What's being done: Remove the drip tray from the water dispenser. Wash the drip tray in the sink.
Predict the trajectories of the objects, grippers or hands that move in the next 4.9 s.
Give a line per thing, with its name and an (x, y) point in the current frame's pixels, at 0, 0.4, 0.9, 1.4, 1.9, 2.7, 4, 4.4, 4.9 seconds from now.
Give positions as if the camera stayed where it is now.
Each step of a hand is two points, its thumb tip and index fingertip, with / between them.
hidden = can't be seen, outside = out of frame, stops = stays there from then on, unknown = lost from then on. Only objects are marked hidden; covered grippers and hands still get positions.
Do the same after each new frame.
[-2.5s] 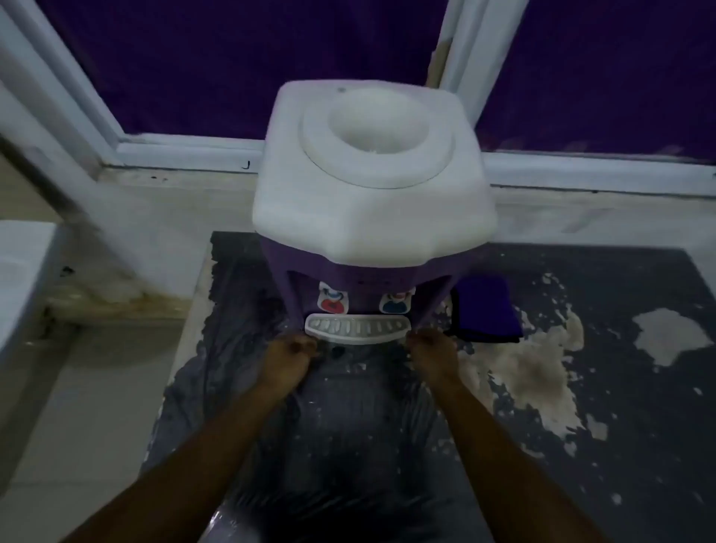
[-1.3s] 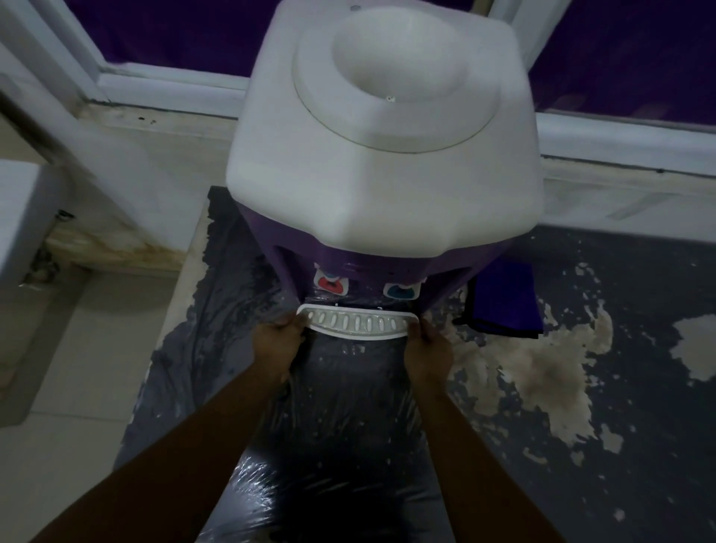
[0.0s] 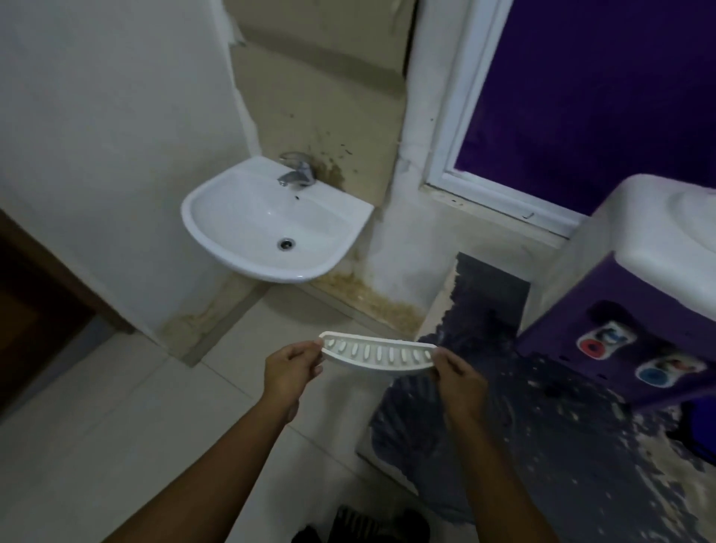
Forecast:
white slotted drip tray: (377, 352) (295, 312) (277, 257) (274, 231) (273, 230) (265, 216) (266, 211) (266, 216) (275, 222)
left hand: (320, 342)/(320, 346) (235, 307)/(236, 313) (226, 249)/(229, 253) (236, 219)/(239, 222) (237, 212)/(239, 216) (238, 218)/(240, 221) (249, 221)/(247, 224) (248, 218)/(249, 225) (251, 217)/(256, 212)
right hand: (434, 357)/(434, 352) (351, 308)/(353, 304) (322, 258)/(324, 254) (311, 235)/(310, 234) (306, 232)/(305, 231) (283, 217)/(289, 214) (292, 213)/(296, 209) (287, 215)/(289, 208) (300, 234)/(309, 231)

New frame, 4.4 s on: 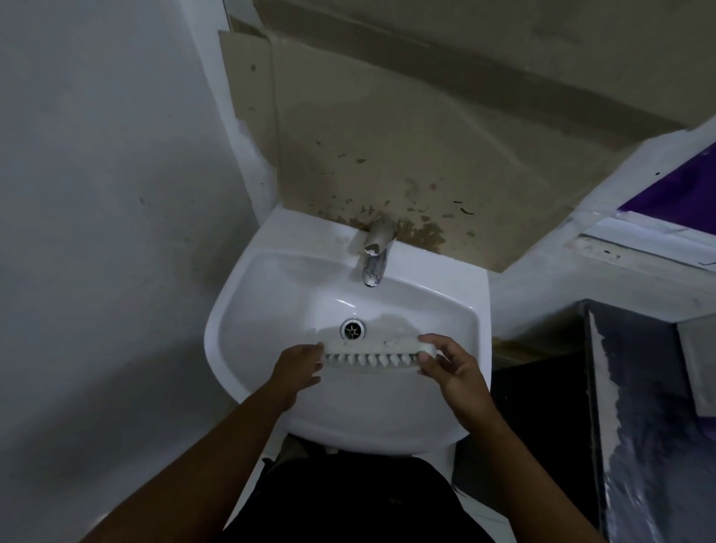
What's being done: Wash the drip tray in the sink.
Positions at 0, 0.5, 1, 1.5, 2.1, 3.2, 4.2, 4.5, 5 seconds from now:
white slotted drip tray: (373, 355) (380, 351) (374, 345) (357, 337) (374, 318) (341, 317) (314, 318) (321, 325) (346, 309)
left hand: (323, 343)/(323, 349) (332, 345)/(327, 325) (324, 328)/(320, 324) (324, 319)/(317, 322) (352, 304)/(345, 296) (323, 321)/(314, 311) (276, 331)/(282, 331) (276, 333)/(284, 332) (326, 313)/(310, 318)
right hand: (420, 357)/(416, 343) (425, 361)/(431, 349) (425, 346)/(422, 347) (402, 311)/(418, 295) (372, 255)/(373, 232) (358, 297)/(353, 302) (350, 290)/(346, 293) (366, 293)/(359, 299) (381, 287)/(375, 302)

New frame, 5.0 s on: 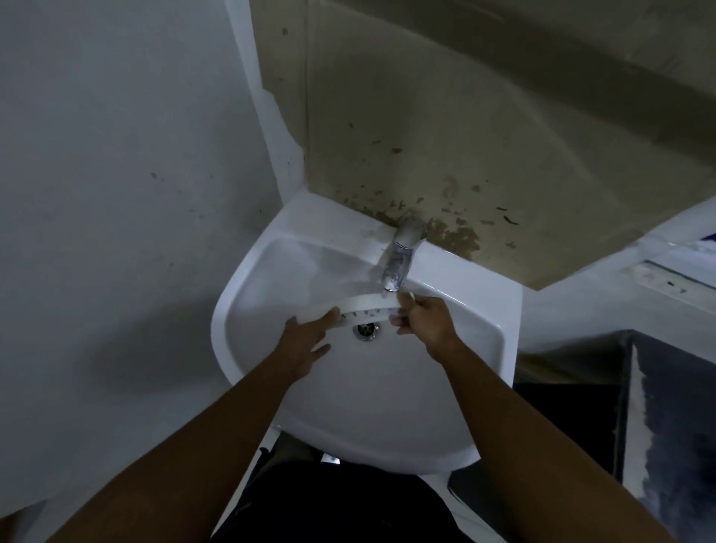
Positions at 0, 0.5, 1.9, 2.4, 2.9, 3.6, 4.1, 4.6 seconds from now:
white slotted drip tray: (360, 309) (414, 310) (411, 320) (379, 311) (337, 303) (327, 304) (320, 312) (328, 316)
left hand: (339, 311)/(323, 312) (409, 308)/(394, 305) (360, 278)/(369, 290) (344, 290)/(346, 290) (301, 273)/(303, 281) (281, 279)/(286, 287) (266, 293)/(277, 296) (271, 297)/(283, 300)
right hand: (401, 291)/(393, 305) (471, 308)/(458, 310) (463, 323)/(458, 318) (394, 321)/(418, 305) (362, 304)/(379, 304) (363, 300)/(368, 301) (364, 306)/(360, 300) (377, 310)/(366, 302)

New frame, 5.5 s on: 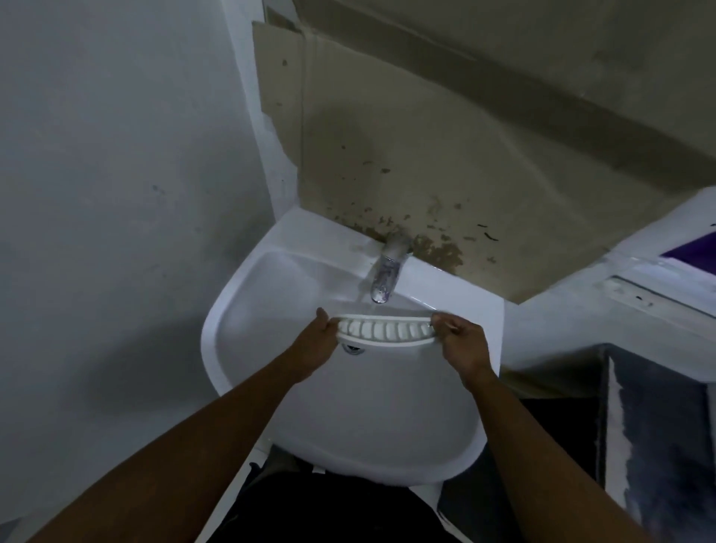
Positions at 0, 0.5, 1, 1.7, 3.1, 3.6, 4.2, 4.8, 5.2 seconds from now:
white slotted drip tray: (384, 330) (410, 332) (411, 334) (399, 328) (321, 314) (315, 319) (334, 335) (320, 326) (330, 329)
left hand: (335, 321)/(320, 309) (360, 329)/(360, 336) (367, 342)/(368, 342) (362, 314)/(366, 311) (296, 321)/(299, 308) (269, 307)/(277, 318) (311, 331)/(315, 329) (304, 334)/(298, 334) (304, 330)/(289, 325)
right hand: (434, 318)/(430, 316) (465, 323)/(464, 319) (468, 323)/(467, 317) (450, 341)/(451, 344) (342, 297)/(356, 303) (358, 297)/(358, 315) (351, 306)/(373, 310) (336, 295)/(360, 301) (369, 304)/(374, 312)

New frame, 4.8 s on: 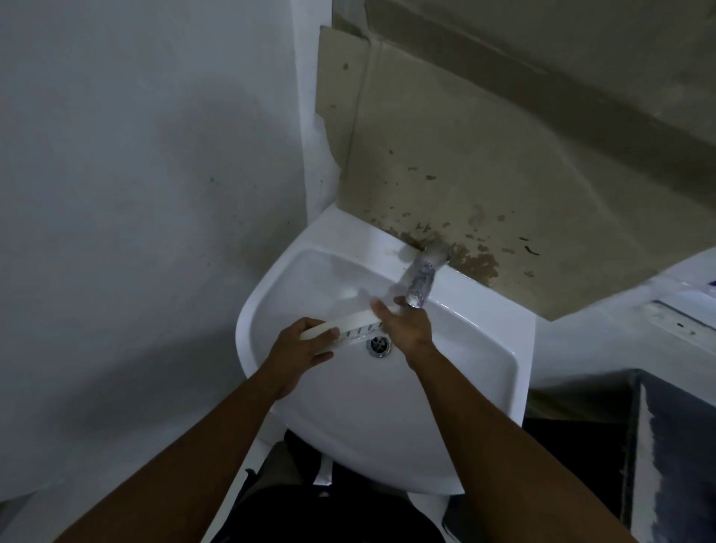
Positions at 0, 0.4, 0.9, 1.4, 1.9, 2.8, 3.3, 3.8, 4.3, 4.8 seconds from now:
white slotted drip tray: (351, 326) (360, 329) (417, 330) (444, 337) (438, 335) (405, 329) (368, 302) (361, 315) (361, 321) (375, 328)
left hand: (336, 333)/(330, 332) (337, 328)/(319, 322) (415, 315)/(372, 320) (409, 300)/(392, 315) (388, 302)/(389, 315) (380, 302)/(379, 301) (352, 269)/(341, 272) (345, 334)/(348, 308) (345, 328)/(337, 314) (356, 338)/(349, 344)
right hand: (370, 297)/(390, 304) (400, 308)/(403, 317) (445, 329)/(455, 327) (470, 344)/(470, 334) (475, 354)/(483, 332) (424, 337)/(445, 332) (395, 308)/(393, 317) (390, 307)/(389, 313) (376, 312)/(397, 308) (373, 324)/(396, 320)

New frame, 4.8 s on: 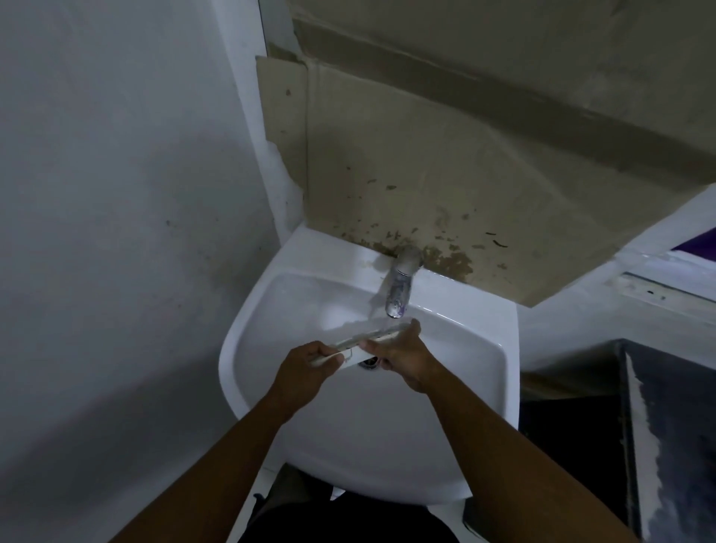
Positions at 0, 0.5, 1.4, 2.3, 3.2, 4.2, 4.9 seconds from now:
white slotted drip tray: (360, 344) (343, 352) (377, 343) (420, 341) (354, 348) (341, 344) (364, 345)
left hand: (343, 358)/(336, 365) (315, 340)/(320, 349) (330, 335)/(336, 326) (368, 307)/(375, 318) (336, 324)/(341, 342) (318, 370)/(303, 349) (336, 355)/(328, 345)
right hand: (357, 340)/(381, 331) (367, 310)/(374, 316) (427, 319)/(418, 343) (473, 327)/(458, 344) (355, 332)/(385, 321) (390, 320)/(382, 317) (400, 337)/(400, 329)

